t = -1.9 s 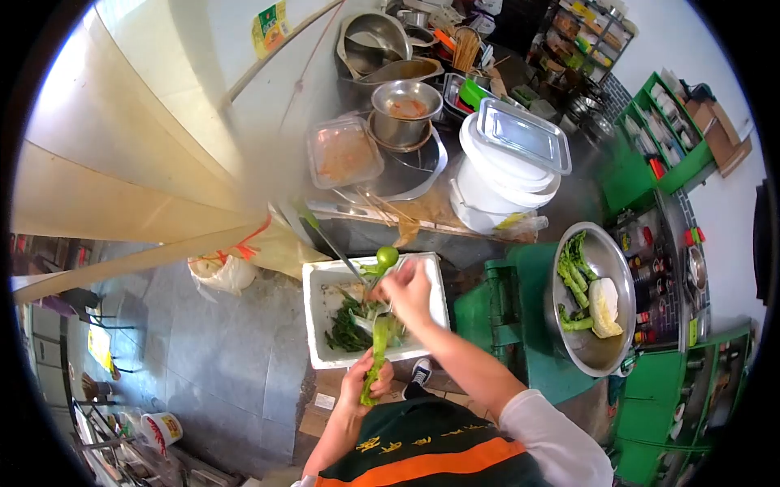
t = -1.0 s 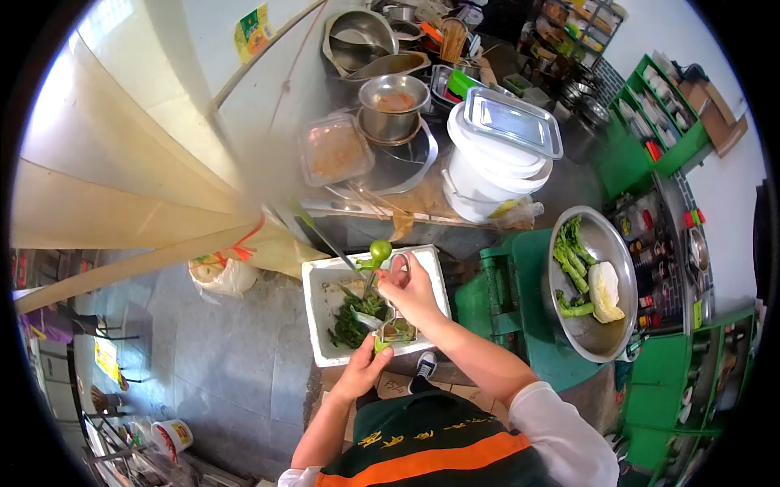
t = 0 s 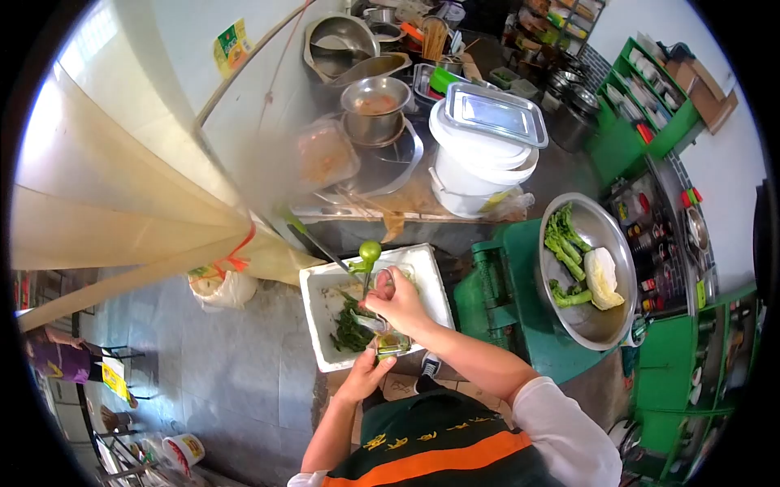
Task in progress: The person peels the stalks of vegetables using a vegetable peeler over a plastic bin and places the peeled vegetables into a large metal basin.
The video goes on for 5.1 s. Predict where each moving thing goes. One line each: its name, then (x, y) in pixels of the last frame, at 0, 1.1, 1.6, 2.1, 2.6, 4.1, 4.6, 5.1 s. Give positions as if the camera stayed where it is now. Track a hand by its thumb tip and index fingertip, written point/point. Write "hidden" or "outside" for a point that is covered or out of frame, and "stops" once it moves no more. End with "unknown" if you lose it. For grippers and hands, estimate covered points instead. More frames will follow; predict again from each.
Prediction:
metal vegetable peeler: (388, 321) (391, 306) (380, 322) (393, 310) (389, 303) hidden (465, 315) (455, 271)
leafy green vegetable stalk: (385, 347) (385, 352) (383, 347) (381, 346) (376, 347) (574, 295) (567, 296) (567, 296)
leafy green vegetable stalk: (563, 253) (563, 253) (563, 253) (563, 253) (563, 253) (563, 253) (583, 250) (406, 289)
left hand: (394, 358)/(395, 346) (394, 366)/(396, 350) (390, 362)/(394, 351) (385, 356)/(383, 343) (385, 356)/(379, 342) (575, 283)/(586, 269) (570, 254)/(573, 246) (403, 293)/(412, 278)
right hand: (366, 298)/(378, 288) (373, 282)/(386, 271) (359, 303)/(371, 289) (375, 287)/(390, 275) (370, 283)/(384, 271) (449, 302)/(454, 290) (477, 298)/(469, 301) (458, 248)/(471, 231)

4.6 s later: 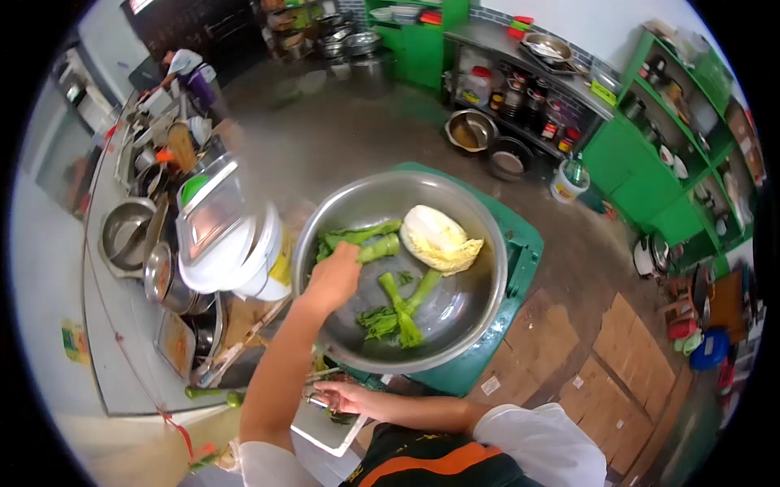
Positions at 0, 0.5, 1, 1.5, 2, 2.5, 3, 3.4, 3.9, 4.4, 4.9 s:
metal vegetable peeler: (319, 399) (254, 400) (212, 432) (225, 408) (223, 395) (230, 399) (220, 401) (234, 420) (239, 417) (240, 393) (237, 361)
leafy green vegetable stalk: (370, 252) (242, 433) (244, 457) (262, 448) (257, 444) (259, 448) (264, 441) (275, 445) stops
left hand: (356, 273)/(355, 260) (239, 440)/(241, 422) (246, 459)/(249, 456) (259, 452)/(254, 434) (255, 451)/(255, 435) (253, 455)/(257, 438) (271, 449)/(263, 433) (278, 449)/(267, 432) (274, 452)/(267, 434) stops
right hand: (316, 380)/(317, 383) (235, 390)/(242, 359) (212, 435)/(190, 394) (227, 417)/(211, 377) (223, 405)/(214, 367) (224, 404)/(223, 377) (226, 413)/(205, 378) (233, 421)/(212, 386) (237, 419)/(220, 381) (236, 402)/(227, 365) (237, 380)/(235, 346)

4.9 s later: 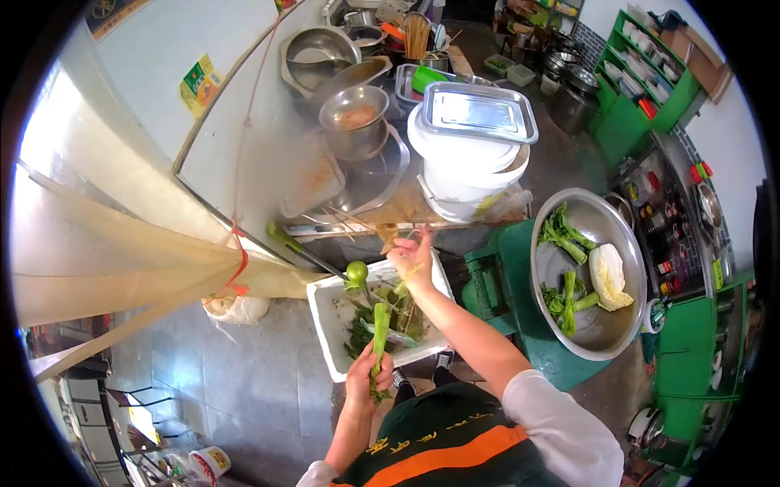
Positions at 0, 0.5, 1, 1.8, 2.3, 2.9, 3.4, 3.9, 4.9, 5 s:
metal vegetable peeler: (402, 242) (401, 249) (392, 282) (383, 310) (388, 286) (410, 246) (378, 302) (378, 292) (405, 242) (389, 272)
left hand: (374, 354)/(382, 335) (372, 349)/(380, 331) (373, 345)/(381, 332) (393, 349)/(395, 336) (384, 349)/(385, 331) (370, 345)/(379, 336) (386, 338)/(390, 330) (382, 341)/(383, 323) (373, 343)/(380, 333) (375, 342)/(381, 332)
right hand: (386, 258)/(412, 229) (382, 266)/(404, 237) (379, 284)/(398, 251) (370, 305)/(384, 263) (377, 288)/(393, 256) (396, 255)/(405, 242) (367, 296)/(376, 259) (365, 290)/(379, 255) (385, 258)/(405, 233) (377, 278)/(394, 247)

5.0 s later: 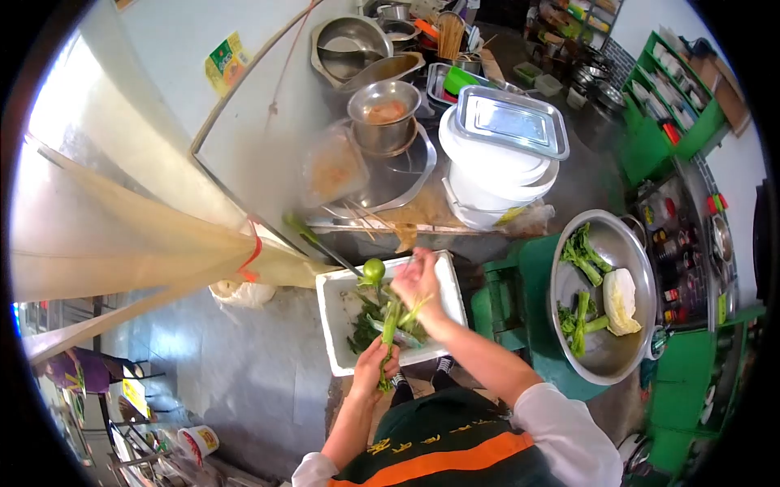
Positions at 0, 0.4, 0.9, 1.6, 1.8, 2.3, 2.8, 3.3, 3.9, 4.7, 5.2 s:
metal vegetable peeler: (407, 275) (410, 276) (391, 311) (407, 280) (418, 263) (384, 308) (390, 295) (405, 292) (424, 276) (412, 275) (419, 268)
leafy green vegetable stalk: (388, 338) (388, 339) (389, 353) (386, 338) (384, 338) (394, 356) (387, 344) (397, 344) (393, 345) stops
right hand: (394, 280)/(414, 251) (396, 279)/(416, 252) (383, 298)/(398, 265) (397, 279)/(411, 257) (399, 275)/(420, 250) (372, 305)/(385, 274) (383, 289)/(400, 253) (388, 289)/(399, 251) (403, 273)/(416, 251) (401, 278)/(415, 251) (403, 273)/(420, 247)

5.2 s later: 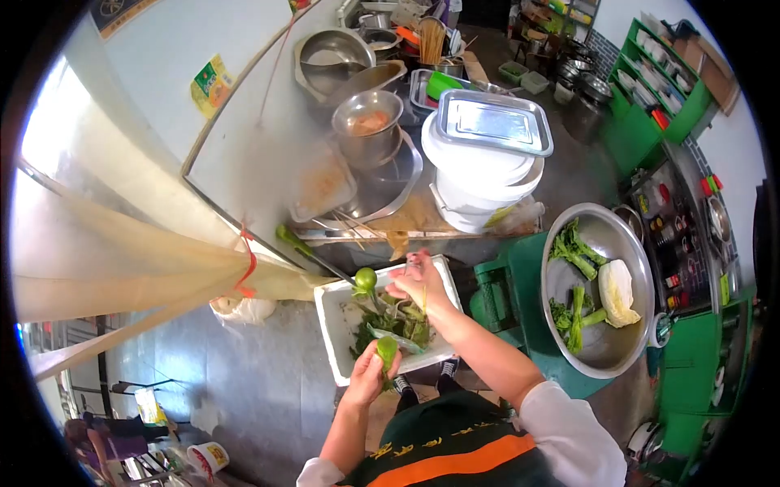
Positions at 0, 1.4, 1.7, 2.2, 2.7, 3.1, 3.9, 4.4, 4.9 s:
metal vegetable peeler: (408, 274) (395, 278) (387, 291) (405, 286) (434, 285) (448, 286) (478, 287) (363, 320) (369, 316)
leafy green vegetable stalk: (386, 354) (381, 361) (375, 362) (382, 361) (447, 323) (583, 318) stops
leafy green vegetable stalk: (578, 259) (578, 259) (578, 259) (578, 259) (578, 259) (582, 256) (410, 308) (378, 371) (373, 358)
left hand: (378, 354)/(395, 344) (396, 366)/(384, 352) (393, 363)/(380, 352) (399, 363)/(395, 354) (478, 335)/(477, 318) (601, 274)/(606, 266) (422, 305)/(430, 288) (383, 371)/(384, 359) (377, 368)/(379, 349)
right hand: (392, 280)/(409, 254) (385, 293)/(402, 255) (382, 303)/(397, 268) (400, 296)/(416, 261) (423, 310)/(435, 278) (433, 325)/(440, 307) (465, 284)/(477, 269) (355, 311)/(364, 271) (365, 322)/(376, 283)

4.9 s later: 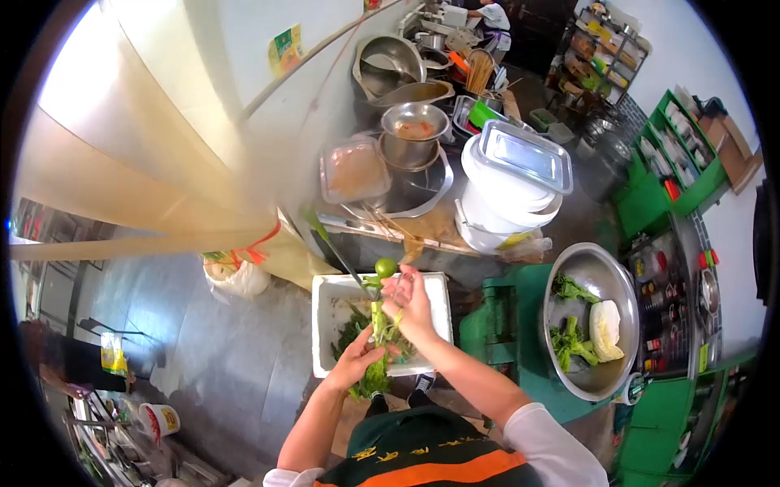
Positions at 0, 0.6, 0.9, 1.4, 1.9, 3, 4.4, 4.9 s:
metal vegetable peeler: (388, 298) (399, 291) (438, 246) (443, 245) (442, 252) (421, 275) (413, 285) (408, 291)
leafy green vegetable stalk: (377, 343) (385, 345) (390, 348) (391, 342) (388, 343) (395, 340) (390, 342) (387, 346)
left hand: (384, 349)/(389, 333) (389, 347)/(394, 331) (394, 353)/(402, 333) (391, 343)/(402, 325) (386, 335)/(398, 328) (392, 336)/(407, 327) (392, 335)/(402, 323) (390, 335)/(401, 322)
right hand: (383, 303)/(400, 269) (393, 292)/(411, 267) (424, 255)/(444, 240) (428, 253)/(446, 240) (427, 256)/(448, 245) (424, 269)/(431, 254) (409, 285)/(425, 266) (405, 285)/(421, 261)

